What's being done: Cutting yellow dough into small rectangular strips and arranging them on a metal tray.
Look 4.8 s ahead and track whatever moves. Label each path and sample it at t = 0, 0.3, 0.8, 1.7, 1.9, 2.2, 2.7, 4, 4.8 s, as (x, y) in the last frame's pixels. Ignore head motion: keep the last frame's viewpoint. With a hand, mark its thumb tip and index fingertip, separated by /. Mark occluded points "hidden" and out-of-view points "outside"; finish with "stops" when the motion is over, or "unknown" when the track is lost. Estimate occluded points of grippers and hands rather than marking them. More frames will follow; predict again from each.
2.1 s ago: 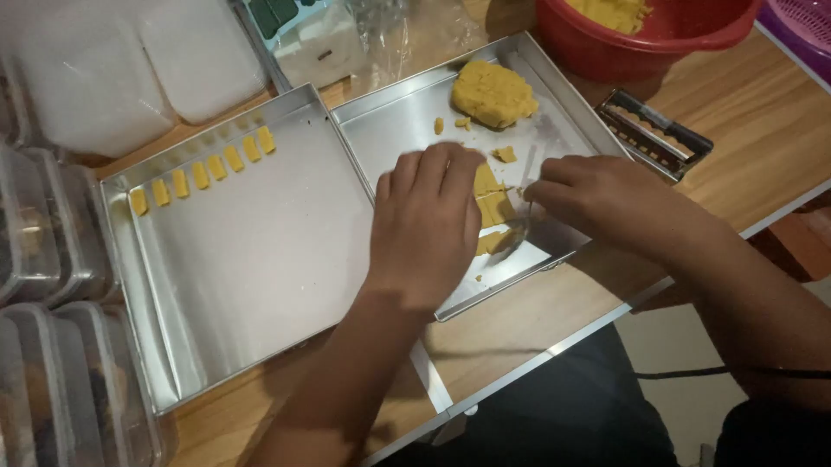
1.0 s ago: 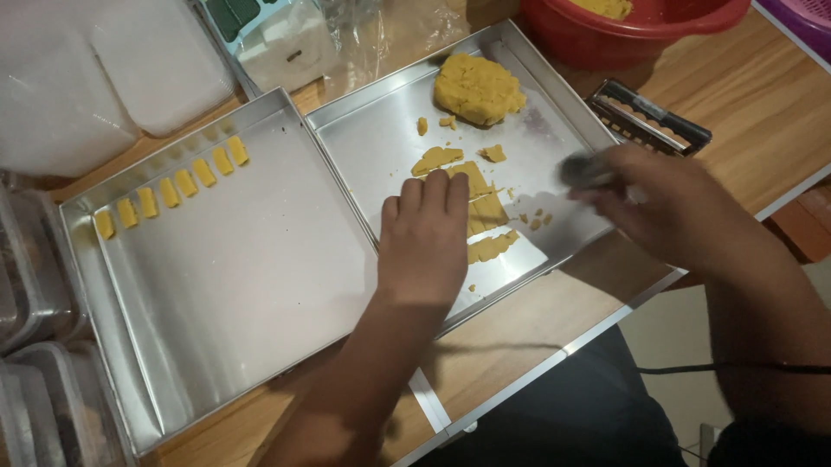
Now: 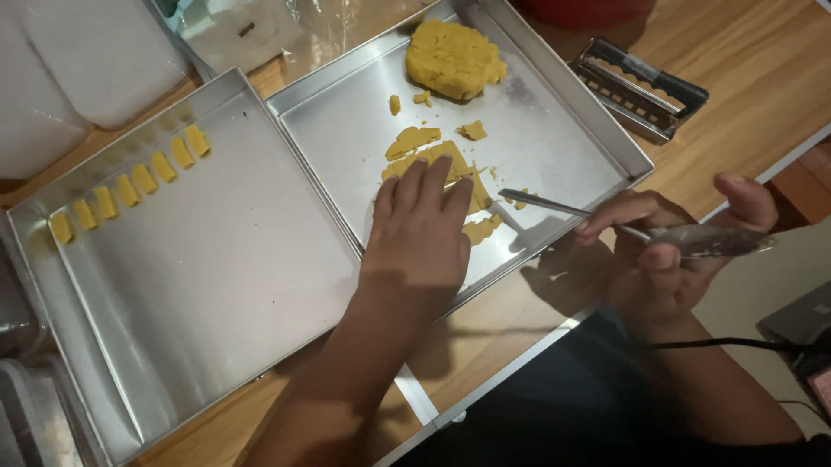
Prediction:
metal spoon: (639, 232) (621, 236) (617, 226) (541, 178) (536, 180) (531, 182) (524, 184) (534, 208) (523, 203)
left hand: (451, 234)/(464, 188) (452, 233)/(459, 181) (448, 231)/(455, 181) (436, 215)/(435, 182) (436, 210)/(435, 183) (438, 212)/(434, 183) (440, 213)/(434, 183) (442, 220)/(434, 180) (434, 218)/(435, 182)
right hand: (661, 246)/(718, 186) (641, 259)/(677, 209) (631, 252)/(695, 185) (559, 161)/(567, 114) (551, 164)/(558, 123) (547, 166)/(548, 126) (538, 168)/(532, 135) (549, 180)/(525, 167) (547, 185)/(534, 168)

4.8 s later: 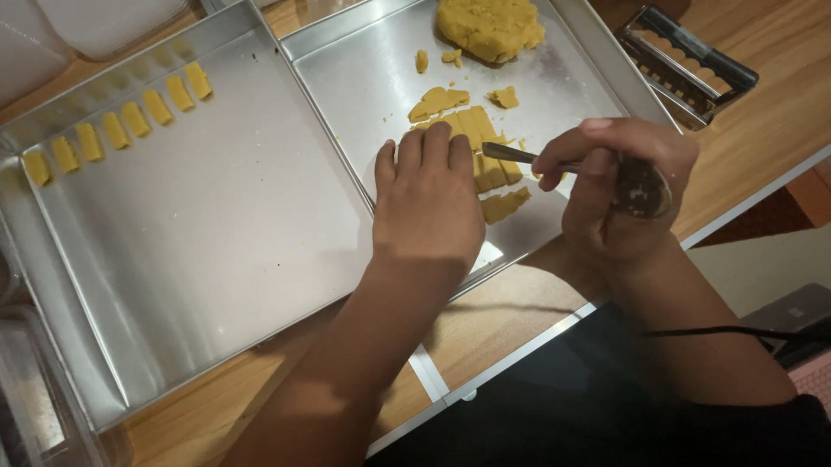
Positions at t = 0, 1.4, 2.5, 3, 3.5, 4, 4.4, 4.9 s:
metal spoon: (576, 169) (558, 178) (622, 205) (685, 129) (691, 121) (646, 148) (570, 178) (551, 192)
left hand: (454, 188)/(458, 150) (455, 185)/(458, 146) (460, 187)/(470, 129) (524, 142)/(528, 144) (402, 215)/(407, 224) (398, 184)/(434, 160) (400, 163)/(407, 105) (401, 167)/(406, 114)
right hand: (606, 150)/(596, 130) (577, 161)/(556, 150) (623, 278)/(634, 198) (749, 105)/(778, 58) (775, 100)/(803, 56) (659, 133)/(600, 147) (590, 173)/(599, 169) (561, 210)/(563, 192)

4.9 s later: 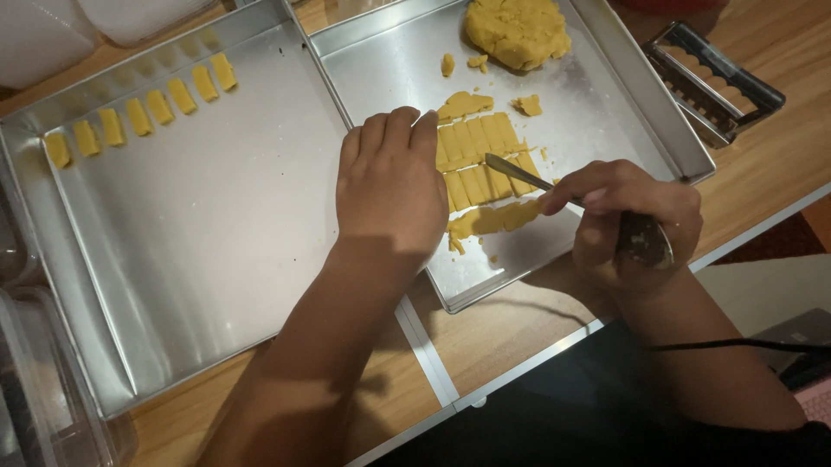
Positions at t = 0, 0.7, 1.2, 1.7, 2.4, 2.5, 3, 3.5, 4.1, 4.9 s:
metal spoon: (579, 202) (570, 208) (572, 213) (579, 224) (627, 237) (627, 225) (580, 218) (560, 215) (550, 216) (547, 224)
right hand: (590, 221)/(592, 203) (584, 208)/(575, 214) (585, 215)/(578, 221) (594, 227)/(589, 232) (683, 295)/(646, 252) (666, 240)/(599, 232) (601, 233)/(599, 226) (571, 238)/(576, 227) (563, 226)/(564, 227) (565, 232)/(567, 234)

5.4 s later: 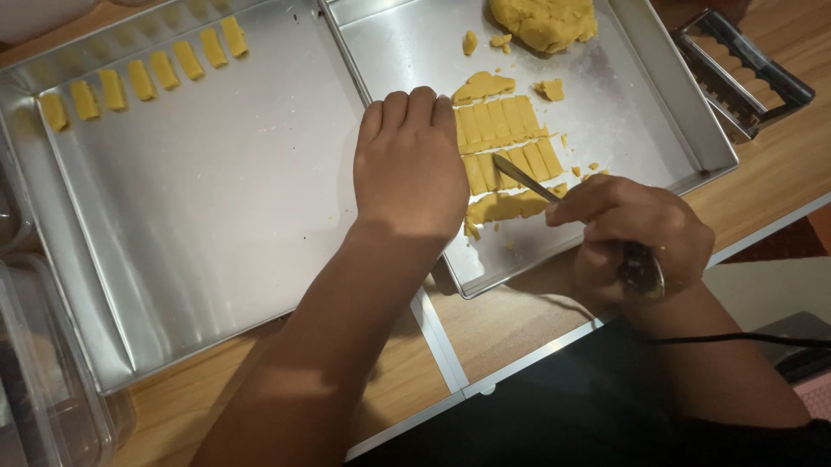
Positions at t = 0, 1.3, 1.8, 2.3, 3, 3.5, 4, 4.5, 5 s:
metal spoon: (579, 214) (580, 211) (566, 211) (557, 215) (563, 224) (581, 246) (583, 212) (558, 206) (550, 208)
left hand: (431, 156)/(439, 113) (429, 155)/(440, 111) (431, 154)/(442, 111) (433, 151)/(441, 110) (430, 156)/(441, 110) (430, 157)/(440, 115) (424, 145)/(440, 82) (446, 257)/(404, 141) (448, 259)/(402, 157)
right hand: (602, 221)/(599, 231) (602, 213)/(604, 232) (582, 224)/(581, 230) (570, 236)/(574, 231) (575, 236)/(580, 240) (602, 244)/(602, 262) (608, 226)/(608, 233) (584, 214)/(586, 218) (577, 209)/(582, 221)

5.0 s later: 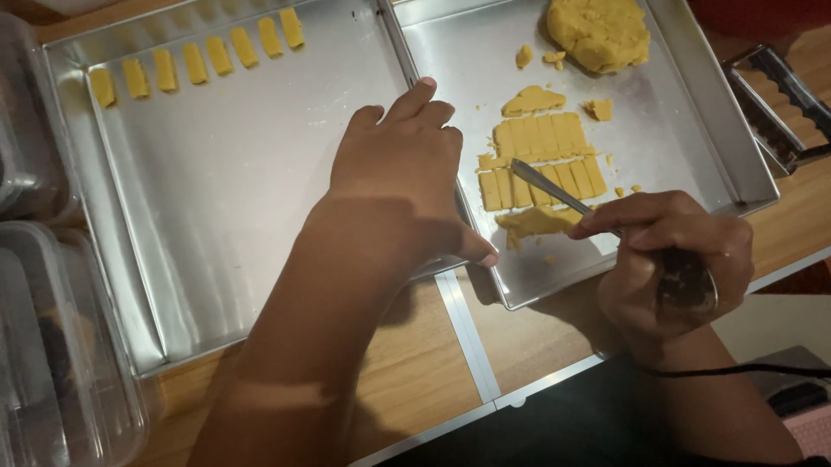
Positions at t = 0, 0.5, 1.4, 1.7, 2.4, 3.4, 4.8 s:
metal spoon: (613, 227) (604, 233) (599, 242) (601, 250) (625, 275) (582, 238) (688, 254)
left hand: (492, 269)/(450, 164) (495, 266)/(448, 161) (491, 267)/(447, 158) (491, 266)/(447, 159) (495, 266)/(448, 158) (495, 267)/(448, 155) (490, 269)/(459, 148)
right hand: (640, 231)/(649, 243) (626, 237)/(626, 248) (619, 248)/(619, 256) (625, 253)/(620, 267) (663, 284)/(649, 304) (593, 255)/(600, 257) outside/(725, 265)

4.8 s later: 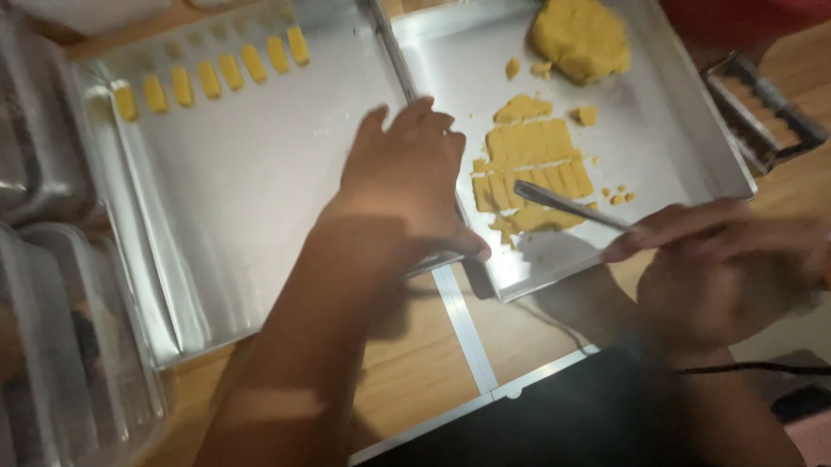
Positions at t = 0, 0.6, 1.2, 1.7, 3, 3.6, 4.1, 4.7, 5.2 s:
metal spoon: (662, 241) (802, 197) outside (788, 149) outside (807, 172) (762, 239) (699, 263) (682, 273)
left hand: (485, 264)/(455, 152) (570, 157)/(571, 159) (500, 146)/(517, 98) (494, 153)/(510, 110) (482, 141)/(508, 95) (640, 173)/(601, 228) (557, 163)/(576, 147) (543, 219)/(585, 159) (542, 214)/(582, 157)
right hand: (800, 267)/(695, 250) outside outside (824, 160)/(815, 151) (802, 225)/outside (813, 172)/(807, 154) (729, 234)/(727, 222) (666, 263)/(670, 247) (657, 287)/(665, 252)

